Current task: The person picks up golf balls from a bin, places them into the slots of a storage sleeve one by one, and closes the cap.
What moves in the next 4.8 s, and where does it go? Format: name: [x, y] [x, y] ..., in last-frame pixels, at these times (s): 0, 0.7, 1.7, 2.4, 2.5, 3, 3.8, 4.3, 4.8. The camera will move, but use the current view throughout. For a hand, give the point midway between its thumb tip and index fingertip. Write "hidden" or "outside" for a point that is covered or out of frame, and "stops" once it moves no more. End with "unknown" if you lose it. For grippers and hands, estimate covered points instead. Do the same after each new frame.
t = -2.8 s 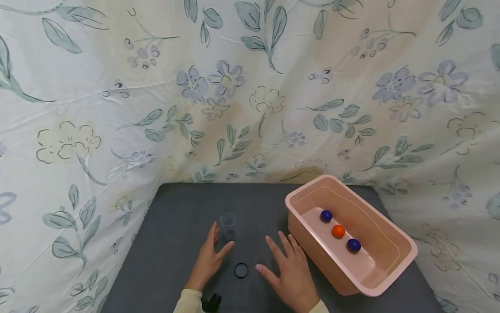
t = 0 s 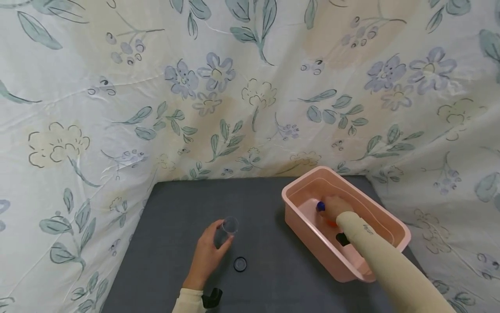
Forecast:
blue golf ball: [320, 207] [317, 206] [317, 201] [317, 196] [316, 196] [302, 202] [278, 211] [263, 213] [248, 220]
right hand: [324, 211] [323, 207] [319, 203] [317, 196] [316, 196] [303, 202] [279, 211] [265, 215] [251, 222]

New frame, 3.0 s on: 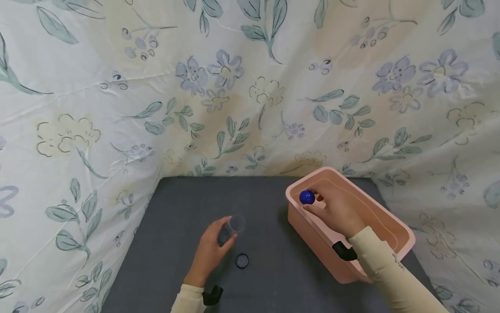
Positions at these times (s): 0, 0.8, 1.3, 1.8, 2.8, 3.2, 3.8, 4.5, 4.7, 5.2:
blue golf ball: [307, 197] [283, 206] [269, 209] [255, 215] [245, 224] [231, 235] stops
right hand: [307, 201] [284, 208] [269, 212] [255, 218] [246, 226] [249, 223] [267, 210] [296, 193] [305, 188] [318, 188]

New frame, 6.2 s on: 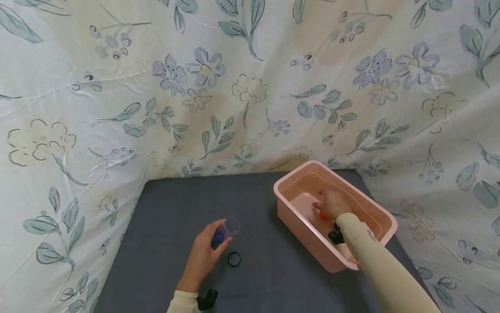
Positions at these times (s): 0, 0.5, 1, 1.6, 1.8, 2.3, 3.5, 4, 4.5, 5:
orange golf ball: [324, 215] hidden hidden hidden [318, 209] [317, 206] [299, 191] [283, 201] [266, 212] [254, 219]
right hand: [317, 199] [325, 209] [326, 211] [326, 211] [324, 209] [322, 206] [301, 195] [285, 204] [266, 214] [254, 221]

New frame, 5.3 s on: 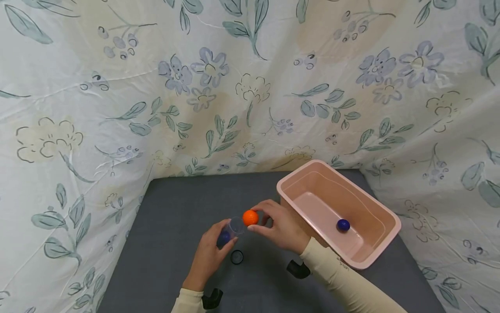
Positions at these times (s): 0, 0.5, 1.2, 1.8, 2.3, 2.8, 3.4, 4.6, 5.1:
orange golf ball: [250, 218] [244, 223] [232, 232] stops
right hand: [251, 222] [245, 226] [245, 223] [262, 204] [285, 191] [300, 184] [319, 184] [341, 218] [340, 219]

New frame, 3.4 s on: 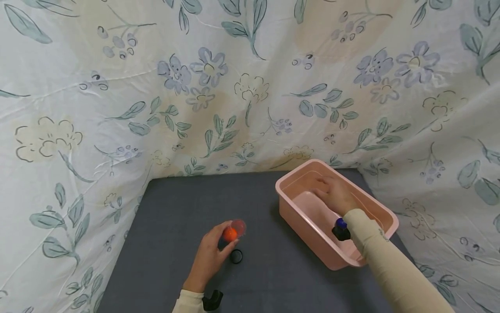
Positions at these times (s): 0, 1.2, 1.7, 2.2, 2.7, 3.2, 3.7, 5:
blue golf ball: [341, 223] hidden hidden hidden [327, 204] [316, 191] [297, 193] [248, 213]
right hand: [317, 184] [339, 218] [338, 219] unknown

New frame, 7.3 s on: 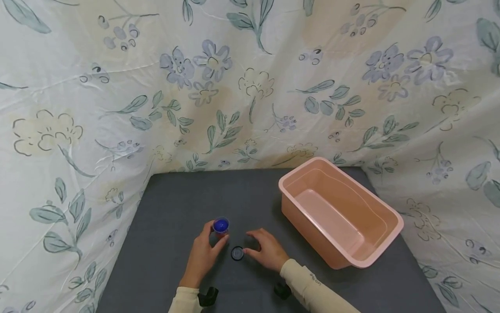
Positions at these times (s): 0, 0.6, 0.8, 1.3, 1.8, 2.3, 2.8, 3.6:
black round cap: [237, 253] [237, 253] [237, 253] [237, 254] [240, 247] [236, 230] [228, 223] [217, 226]
right hand: [246, 243] [244, 250] [242, 252] [237, 257] [240, 247] [233, 230] [225, 228] [218, 230]

